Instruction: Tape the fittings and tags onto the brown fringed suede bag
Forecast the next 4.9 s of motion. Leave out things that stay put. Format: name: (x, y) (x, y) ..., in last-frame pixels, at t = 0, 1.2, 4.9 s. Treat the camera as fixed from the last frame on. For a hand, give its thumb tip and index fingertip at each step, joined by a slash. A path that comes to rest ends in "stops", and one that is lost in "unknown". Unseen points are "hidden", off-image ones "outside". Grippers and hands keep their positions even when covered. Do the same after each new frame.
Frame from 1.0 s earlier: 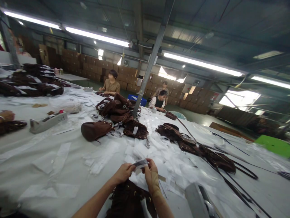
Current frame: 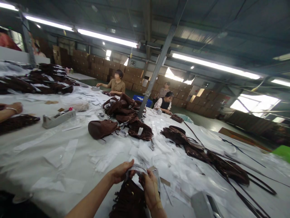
left hand: (134, 159)/(133, 173) (135, 163)/(136, 168) unknown

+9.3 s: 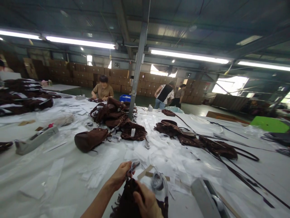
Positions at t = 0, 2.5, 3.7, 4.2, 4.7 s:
brown fringed suede bag: (136, 201) (140, 209) (141, 212) (139, 211) (137, 212)
brown cardboard strip: hidden (242, 198) (140, 170) stops
left hand: (133, 161)/(134, 168) (131, 174)/(130, 175) (140, 177)/(137, 175) (144, 180)/(141, 177) (144, 180)/(145, 179)
right hand: (137, 188)/(136, 178) (254, 208)/(248, 211) (142, 176)/(140, 179) (144, 178)/(142, 182) unknown

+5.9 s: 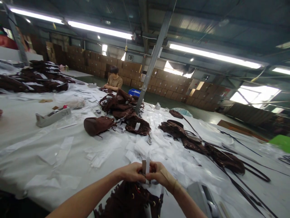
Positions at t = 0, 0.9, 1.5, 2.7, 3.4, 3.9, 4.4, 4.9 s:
brown fringed suede bag: (131, 201) (132, 198) (133, 198) (131, 207) outside (134, 215) outside outside
brown cardboard strip: (145, 168) (148, 166) (147, 167) (145, 168) (146, 176) (141, 176) (143, 174) (145, 173)
piece of clear tape: hidden hidden hidden hidden hidden (184, 182) (183, 190) (165, 188)
left hand: (144, 182)/(151, 178) (143, 172)/(142, 165) (147, 177)/(154, 172) (145, 182)/(148, 182) (141, 187)/(139, 188) (145, 190)/(145, 191) (147, 188)/(147, 188) (150, 187)/(148, 188)
right hand: (147, 176)/(143, 169) (147, 166)/(146, 167) (148, 168)/(146, 168) (150, 169)/(148, 164) (150, 173)/(152, 174) (181, 180)/(184, 180) (185, 191)/(183, 195) (170, 198)/(168, 187)

